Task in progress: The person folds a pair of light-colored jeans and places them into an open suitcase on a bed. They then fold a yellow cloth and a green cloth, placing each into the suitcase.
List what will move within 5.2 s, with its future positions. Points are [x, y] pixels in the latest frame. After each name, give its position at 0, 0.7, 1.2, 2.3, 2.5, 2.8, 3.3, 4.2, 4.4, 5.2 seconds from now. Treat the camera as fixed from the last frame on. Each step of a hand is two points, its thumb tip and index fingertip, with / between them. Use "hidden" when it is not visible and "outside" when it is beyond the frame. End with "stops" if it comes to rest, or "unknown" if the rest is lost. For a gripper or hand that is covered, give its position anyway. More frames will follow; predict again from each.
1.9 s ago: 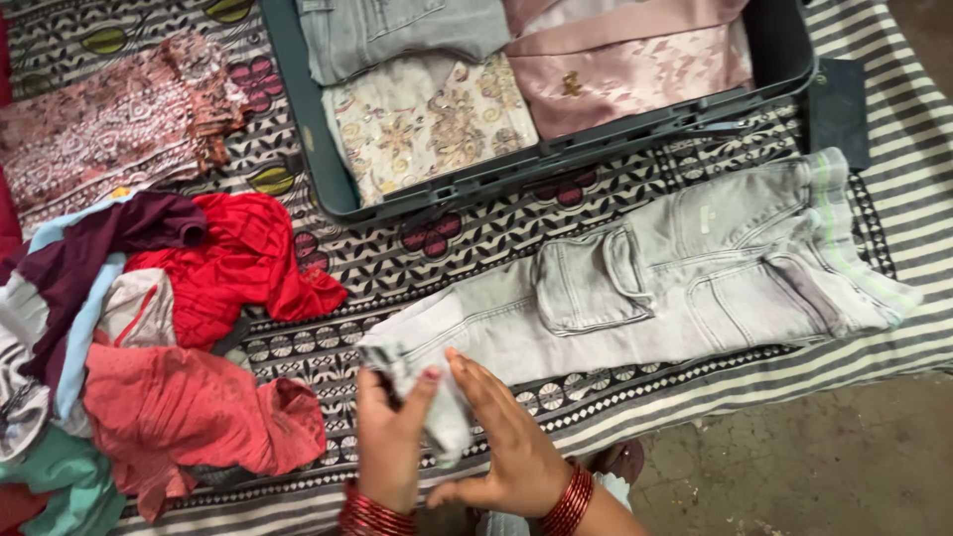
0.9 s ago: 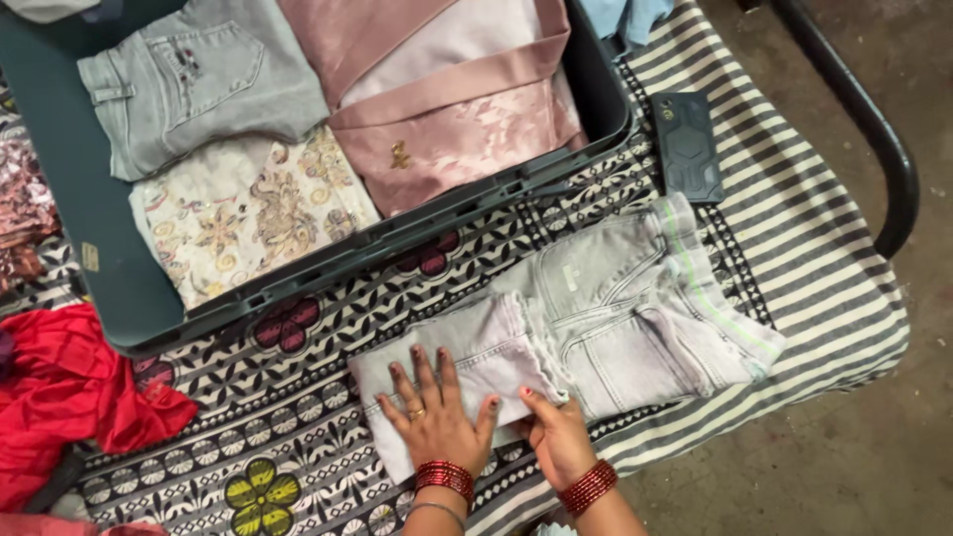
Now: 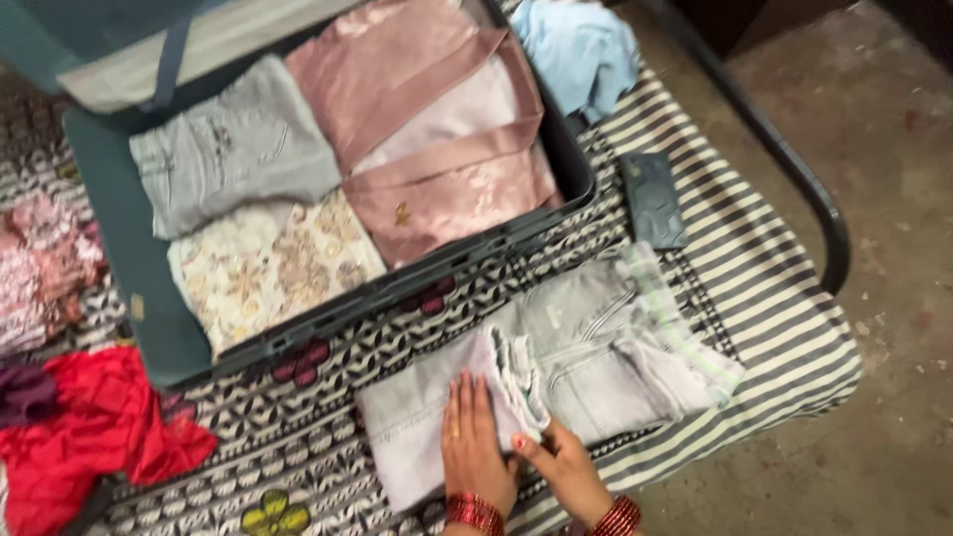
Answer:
light grey cargo jeans: [548, 365] [499, 380] [494, 386] [535, 375] [535, 373] [546, 373] [548, 370] [574, 370] [570, 362] [560, 357]
left hand: [514, 451]/[477, 379] [296, 485]/[308, 459] [277, 535]/[290, 517] [427, 429]/[417, 393] [455, 436]/[450, 384] [537, 428]/[509, 373] [593, 405]/[547, 345] [700, 391]/[640, 326] [622, 391]/[590, 334] [526, 395]/[488, 353]
right hand: [519, 441]/[514, 417] [442, 452]/[434, 426] [374, 471]/[372, 446] [679, 388]/[680, 382] [675, 391]/[679, 369] [676, 390]/[670, 368] [682, 392]/[651, 369] [710, 393]/[665, 368] [739, 406]/[719, 404] [565, 372]/[590, 319]

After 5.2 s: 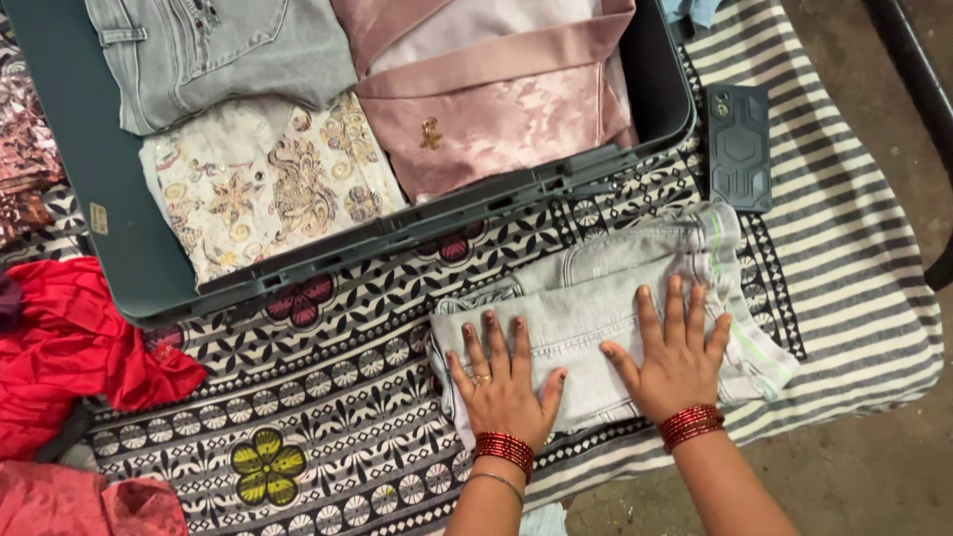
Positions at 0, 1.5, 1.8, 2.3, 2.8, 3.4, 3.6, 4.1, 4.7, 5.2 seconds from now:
light grey cargo jeans: [603, 328] [601, 333] [603, 342] [582, 346] [579, 365] [493, 452] outside hidden hidden hidden
left hand: [558, 368]/[516, 316] [555, 372]/[518, 320] [537, 386]/[505, 335] [471, 382]/[415, 362] [450, 401]/[440, 386] [332, 520]/[318, 437] outside unknown
right hand: [606, 345]/[644, 285] [602, 346]/[643, 290] [628, 351]/[647, 304] [680, 314]/[749, 274] [677, 329]/[709, 327] [661, 430]/[611, 381] [717, 478]/[615, 384] [400, 475]/[311, 411] outside unknown

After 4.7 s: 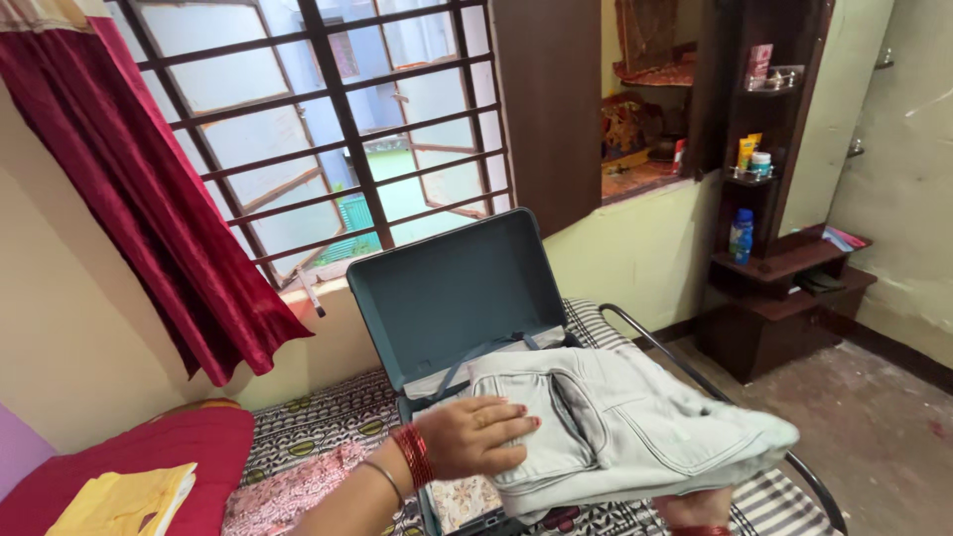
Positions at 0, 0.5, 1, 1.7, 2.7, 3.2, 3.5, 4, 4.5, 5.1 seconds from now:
light grey cargo jeans: [618, 429] [602, 401] [577, 419] [584, 482] [535, 477] [518, 454] [522, 462] [526, 475] [526, 466] [522, 464]
left hand: [510, 450]/[514, 445] [445, 400]/[443, 396] [447, 430]/[438, 403] [504, 530]/[484, 507] [454, 509]/[442, 493] [508, 474]/[489, 445] [500, 493]/[489, 455] [500, 502]/[490, 462] [497, 496]/[491, 456] [475, 484]/[473, 468]
right hand: [724, 439]/[682, 412] [742, 400]/[705, 382] [686, 412]/[669, 421] [654, 448]/[648, 453] [592, 448]/[587, 450] [569, 465]/[566, 462] [575, 463]/[568, 468] [579, 475]/[574, 478] [570, 473]/[569, 477] [518, 434]/[512, 412]

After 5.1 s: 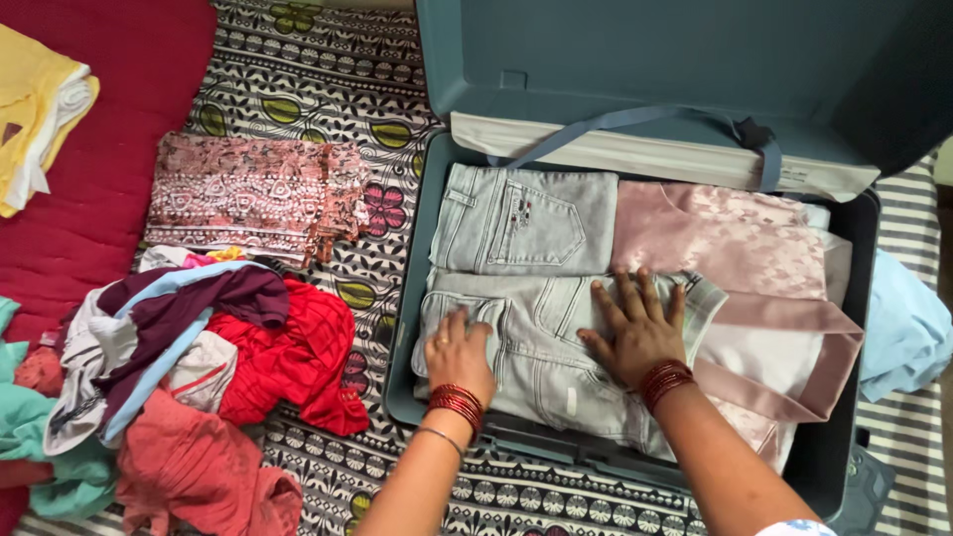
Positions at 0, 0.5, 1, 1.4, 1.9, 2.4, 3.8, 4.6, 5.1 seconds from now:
light grey cargo jeans: [563, 354] [558, 353] [556, 348] [557, 344] [560, 342] [581, 323] stops
left hand: [475, 359]/[486, 331] [550, 319]/[523, 264] [545, 319]/[519, 266] [543, 319]/[521, 267] [544, 320]/[524, 266] [557, 399]/[547, 297] [414, 518]/[355, 422] [348, 504]/[268, 444] outside
right hand: [583, 333]/[599, 281] [582, 331]/[597, 280] [581, 326]/[597, 276] [583, 327]/[599, 278] [585, 328]/[601, 278] [606, 408]/[632, 310] [521, 422]/[541, 363] [470, 484]/[478, 416] outside/[540, 493]

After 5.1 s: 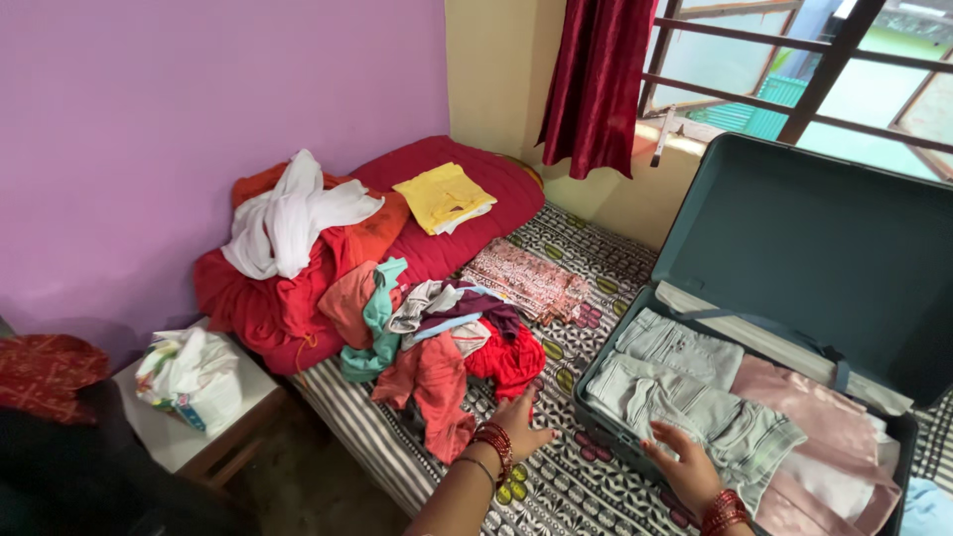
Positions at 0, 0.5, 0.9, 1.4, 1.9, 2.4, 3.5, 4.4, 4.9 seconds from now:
folded yellow cloth with white layer: [445, 198] [445, 198] [445, 198] [445, 198] [445, 198] [445, 198] [448, 205] [563, 335] [662, 437]
left hand: [552, 436]/[528, 384] [530, 429]/[505, 381] [479, 375]/[462, 341] [416, 312]/[405, 290] [420, 286]/[413, 264] [428, 279]/[428, 252] [433, 293]/[427, 258] [518, 344]/[527, 325] [634, 446]/[642, 419]
right hand: [644, 445]/[651, 424] [645, 424]/[642, 408] [568, 363]/[571, 354] [489, 327]/[493, 321] [478, 301]/[484, 298] [473, 280]/[475, 281] [461, 204]/[461, 209] [578, 353]/[571, 368] [674, 455]/[681, 467]

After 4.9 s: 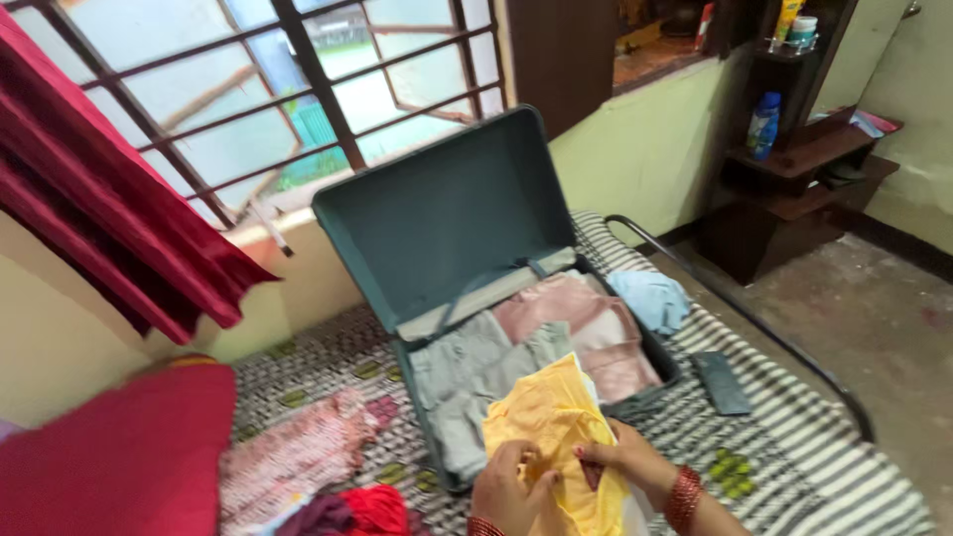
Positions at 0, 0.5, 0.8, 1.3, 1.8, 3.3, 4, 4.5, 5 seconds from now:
folded yellow cloth with white layer: [554, 444] [711, 428] [723, 450] [706, 441] [704, 441] [681, 418] [665, 422] [551, 424] [505, 407]
left hand: [551, 474]/[533, 450] [674, 440]/[668, 431] [670, 431]/[670, 426] [673, 450]/[667, 431] [659, 453]/[652, 451] [542, 458]/[577, 463] [576, 445]/[575, 442] [467, 447]/[482, 451] [432, 419]/[448, 450]
right hand: [577, 448]/[583, 446] [713, 434]/[707, 430] [731, 442]/[738, 446] [714, 436]/[718, 432] [710, 430]/[715, 425] [740, 355]/[750, 380] [724, 385]/[708, 396] [615, 391]/[608, 405] [557, 382]/[550, 400]

